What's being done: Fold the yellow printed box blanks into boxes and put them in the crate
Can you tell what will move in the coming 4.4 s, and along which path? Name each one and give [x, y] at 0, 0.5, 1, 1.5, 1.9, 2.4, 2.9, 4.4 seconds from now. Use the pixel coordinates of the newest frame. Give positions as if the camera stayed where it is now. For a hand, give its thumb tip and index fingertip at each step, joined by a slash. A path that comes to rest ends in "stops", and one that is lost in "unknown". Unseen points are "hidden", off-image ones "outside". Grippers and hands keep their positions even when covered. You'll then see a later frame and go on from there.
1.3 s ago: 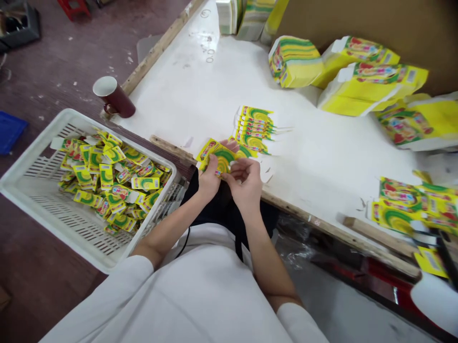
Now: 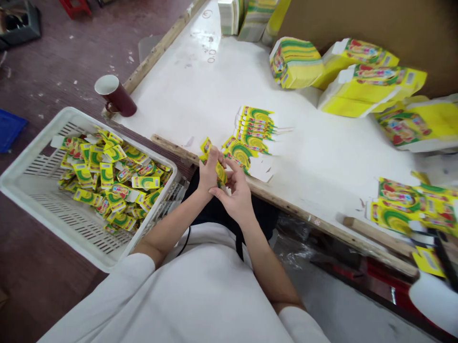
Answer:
yellow printed box blank: [214, 162] [230, 165] [231, 187] [230, 176] [225, 178] [184, 174] [132, 168] [132, 168]
yellow printed box blank: hidden hidden hidden hidden [238, 152] [238, 154] [204, 164] [214, 177]
left hand: [212, 145]/[220, 155] [216, 164]/[205, 136] [228, 196]/[241, 169] [223, 186]/[224, 166] [223, 190]/[223, 165] [156, 166]/[140, 150] [210, 151]/[218, 157] [205, 174]/[202, 137]
right hand: [209, 187]/[223, 160] [247, 172]/[234, 167] [235, 174]/[222, 161] [234, 179]/[232, 161] [227, 189]/[223, 180] [242, 169]/[246, 158] [209, 197]/[222, 169] [234, 179]/[222, 177]

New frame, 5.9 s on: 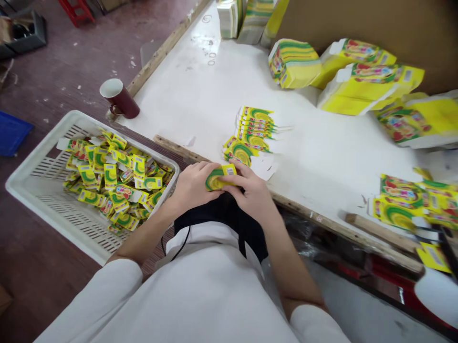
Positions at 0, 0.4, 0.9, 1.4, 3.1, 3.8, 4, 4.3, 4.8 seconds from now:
yellow printed box blank: [221, 176] [179, 182] [129, 188] stops
yellow printed box blank: [240, 152] [239, 153] [244, 151] [218, 164] [238, 175] [239, 181] [240, 185] [234, 180] [228, 176]
left hand: [222, 188]/[221, 169] [169, 166]/[151, 145] [231, 181]/[220, 150] [218, 160]/[226, 154] [234, 189]/[237, 164] [230, 192]/[247, 163] [230, 193]/[249, 170] [233, 194]/[237, 161] [223, 187]/[225, 164]
right hand: [225, 185]/[216, 180] [241, 167]/[247, 155] [237, 170]/[256, 153] [217, 182]/[239, 169] [260, 169]/[259, 144] [256, 171]/[230, 159] [244, 174]/[231, 161] [230, 185]/[230, 159] [232, 187]/[227, 167]

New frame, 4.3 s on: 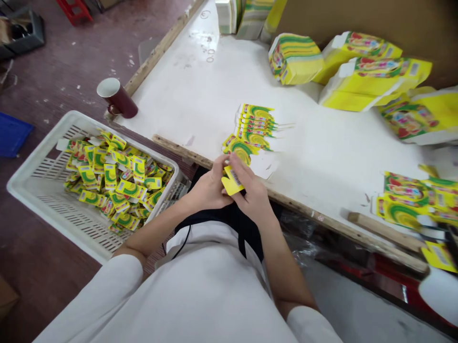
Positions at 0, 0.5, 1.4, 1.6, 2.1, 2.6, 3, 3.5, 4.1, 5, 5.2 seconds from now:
yellow printed box blank: hidden [239, 150] [240, 152] [245, 148] [220, 156] [223, 164] [212, 164] [230, 167] [231, 184] [223, 175] [204, 165]
left hand: [232, 194]/[236, 160] [222, 186]/[224, 164] [167, 163]/[157, 151] [209, 175]/[205, 157] [213, 146]/[232, 138] [221, 164]/[230, 158] [214, 150]/[217, 149] [225, 171]/[215, 136] [232, 195]/[240, 170] [220, 186]/[220, 167] [198, 175]/[190, 155]
right hand: [228, 185]/[228, 158] [230, 187]/[226, 167] [243, 167]/[248, 154] [244, 165]/[258, 151] [219, 180]/[236, 166] [221, 178]/[238, 158] [211, 186]/[223, 159] [246, 173]/[234, 169] [238, 178]/[230, 156] [227, 183]/[221, 176] [228, 171]/[238, 148]

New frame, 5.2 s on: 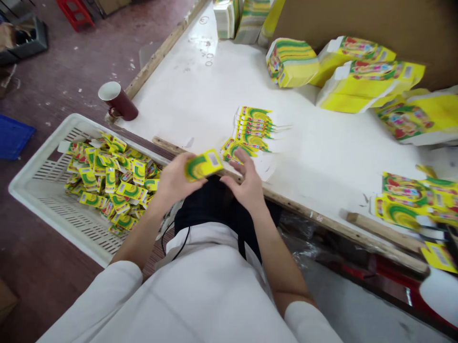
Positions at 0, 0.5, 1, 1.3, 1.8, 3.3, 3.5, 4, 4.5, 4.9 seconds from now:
yellow printed box blank: [203, 166] [157, 173] [110, 180] stops
yellow printed box blank: [237, 150] [239, 152] [240, 153] [216, 155] [218, 167] [228, 179] [219, 177] [206, 171] hidden hidden
left hand: [197, 176]/[190, 156] [190, 168]/[185, 156] [209, 175]/[207, 165] [221, 162]/[222, 148] [210, 160]/[217, 152] [221, 191]/[221, 166] [218, 189]/[216, 166] [200, 181]/[194, 159] [193, 178]/[187, 160] [204, 180]/[201, 166]
right hand: [226, 172]/[237, 150] [243, 168]/[248, 156] [245, 167]/[252, 156] [227, 173]/[241, 157] [216, 186]/[223, 166] [233, 182]/[225, 164] [224, 187]/[219, 164] [220, 180]/[227, 153] [245, 169]/[248, 155] [246, 167]/[253, 153]

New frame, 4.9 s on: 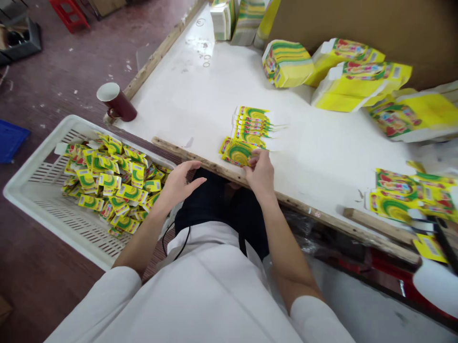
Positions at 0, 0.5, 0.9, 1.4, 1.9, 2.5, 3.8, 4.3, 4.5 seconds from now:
yellow printed box blank: [238, 152] [209, 160] [226, 165] [222, 169] [230, 184] [222, 174] hidden hidden hidden
yellow printed box blank: hidden hidden hidden hidden [240, 151] [240, 151] [238, 154] [215, 161] [212, 164]
left hand: [205, 179]/[202, 165] [203, 149]/[220, 148] [222, 166]/[222, 160] [232, 195]/[225, 148] [229, 194]/[239, 169] [221, 186]/[220, 165] [217, 182]/[214, 164] [204, 147]/[226, 146] [220, 155]/[219, 155]
right hand: [246, 166]/[253, 152] [214, 189]/[224, 158] [222, 183]/[227, 168] [238, 176]/[225, 173] [235, 175]/[228, 157] [227, 187]/[218, 174] [253, 163]/[259, 154] [220, 191]/[229, 163] [212, 193]/[222, 167]

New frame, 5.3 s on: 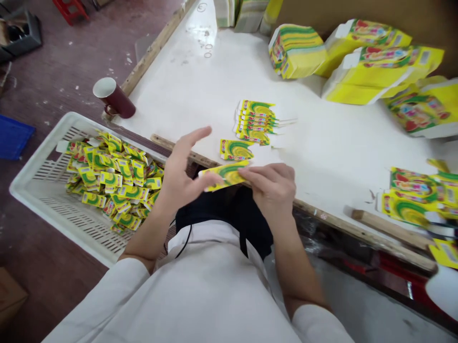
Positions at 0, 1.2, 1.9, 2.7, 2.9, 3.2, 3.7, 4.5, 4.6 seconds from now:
yellow printed box blank: [225, 175] [225, 179] [203, 173] hidden hidden hidden hidden hidden hidden
yellow printed box blank: [237, 150] [237, 150] [237, 150] [250, 143] [217, 159] [224, 174] [206, 165] [232, 173] [230, 175]
left hand: [229, 176]/[216, 135] [227, 190]/[226, 164] [201, 179]/[200, 158] [235, 180]/[230, 161] [214, 157]/[228, 146] [224, 177]/[236, 161] [210, 156]/[219, 149] [235, 176]/[226, 167] [230, 169]/[226, 166]
right hand: [244, 175]/[234, 173] [228, 193]/[218, 184] [225, 173]/[230, 151] [245, 161]/[265, 150] [220, 180]/[232, 166] [221, 179]/[238, 168] [219, 194]/[231, 154] [229, 186]/[236, 172] [230, 185]/[234, 174]

